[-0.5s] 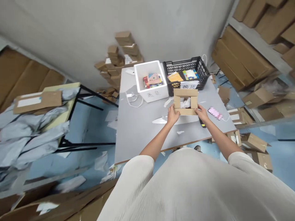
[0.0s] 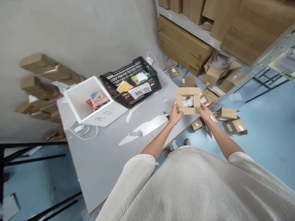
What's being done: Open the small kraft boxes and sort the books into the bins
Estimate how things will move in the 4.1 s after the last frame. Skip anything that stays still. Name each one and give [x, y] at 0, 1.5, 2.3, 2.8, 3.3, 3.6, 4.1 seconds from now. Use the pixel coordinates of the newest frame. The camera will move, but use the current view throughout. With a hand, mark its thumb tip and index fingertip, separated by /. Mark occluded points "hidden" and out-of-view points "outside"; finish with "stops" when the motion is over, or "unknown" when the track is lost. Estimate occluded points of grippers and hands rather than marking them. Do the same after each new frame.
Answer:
left hand: [180, 112]/[177, 103] [173, 119]/[172, 112] [113, 179]/[107, 172] outside outside outside outside
right hand: [197, 107]/[197, 102] [185, 112]/[185, 112] [115, 164]/[120, 160] outside/[86, 218] outside outside outside

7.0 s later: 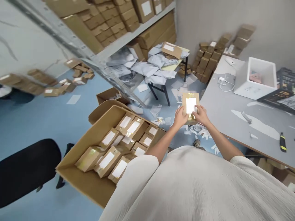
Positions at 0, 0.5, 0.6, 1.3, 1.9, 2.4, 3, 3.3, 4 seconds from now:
small taped kraft box with white labels: [191, 106] [226, 107] [227, 109] [230, 110] stops
small taped kraft box with white labels: [135, 129] [135, 129] [135, 129] [135, 129] [135, 129] [135, 129] [135, 129] [132, 130] [116, 135]
left hand: [187, 115]/[186, 106] [217, 114]/[219, 109] [219, 114]/[220, 110] [191, 115]/[192, 110] [144, 135]/[144, 129] [137, 141]/[136, 137] [140, 139]/[135, 135] [140, 142]/[134, 138] [123, 142]/[115, 141]
right hand: [193, 112]/[193, 106] [222, 115]/[222, 111] [223, 116]/[223, 112] [195, 111]/[194, 108] [150, 130]/[147, 126] [141, 132]/[137, 130] [141, 133]/[134, 127] [139, 135]/[131, 131] [129, 138]/[124, 127]

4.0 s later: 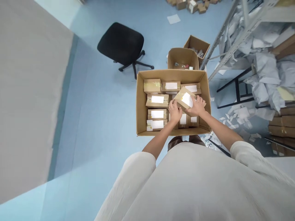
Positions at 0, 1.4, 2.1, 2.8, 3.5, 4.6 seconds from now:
small taped kraft box with white labels: [186, 99] [277, 184] [280, 190] [280, 190] hidden hidden
right hand: [185, 109]/[191, 97] [262, 180]/[260, 176] [250, 155]/[250, 149] [199, 119]/[198, 112] [192, 100]/[190, 91] [190, 102]/[186, 89]

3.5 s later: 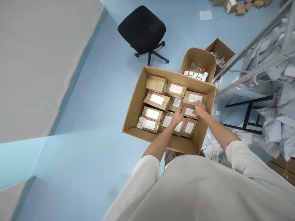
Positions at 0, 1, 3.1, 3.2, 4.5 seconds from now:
small taped kraft box with white labels: [195, 99] [192, 104] hidden outside outside
right hand: [192, 113]/[194, 102] [190, 113]/[191, 99] outside outside outside

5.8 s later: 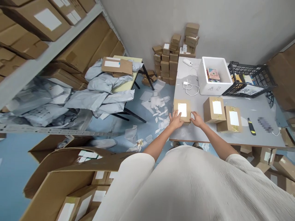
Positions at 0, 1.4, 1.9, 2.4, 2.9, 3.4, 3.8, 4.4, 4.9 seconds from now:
small taped kraft box with white labels: [231, 119] [231, 119] [231, 119] [231, 119] [230, 117] [230, 116] [221, 115] [215, 110] [214, 110]
small taped kraft box with white labels: [215, 109] [207, 107] [199, 109] [198, 109] stops
left hand: [183, 121]/[182, 113] [196, 117]/[194, 111] [187, 121]/[187, 111] [189, 120]/[191, 111] [216, 119]/[218, 114] [229, 122]/[224, 114] [216, 120]/[213, 112] [208, 121]/[207, 113] [196, 117]/[191, 110]
right hand: [191, 118]/[190, 112] [207, 117]/[204, 111] [200, 118]/[198, 112] [203, 118]/[202, 114] [224, 117]/[222, 112] [231, 119]/[229, 113] [221, 122]/[219, 115] [217, 116]/[216, 110] [213, 122]/[215, 111]

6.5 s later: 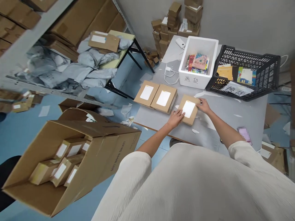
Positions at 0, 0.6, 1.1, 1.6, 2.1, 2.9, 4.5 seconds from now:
small taped kraft box with white labels: [189, 109] [206, 119] [201, 120] [203, 119] [204, 119] [205, 121] [208, 119]
left hand: [180, 121]/[185, 114] [192, 125]/[201, 120] [191, 120]/[191, 109] [195, 109]/[191, 102] [194, 115]/[192, 111] [196, 117]/[193, 108] [197, 112]/[194, 109]
right hand: [197, 104]/[197, 99] [216, 119]/[220, 117] [214, 124]/[214, 129] [219, 115]/[221, 115] [217, 122]/[217, 125] unknown

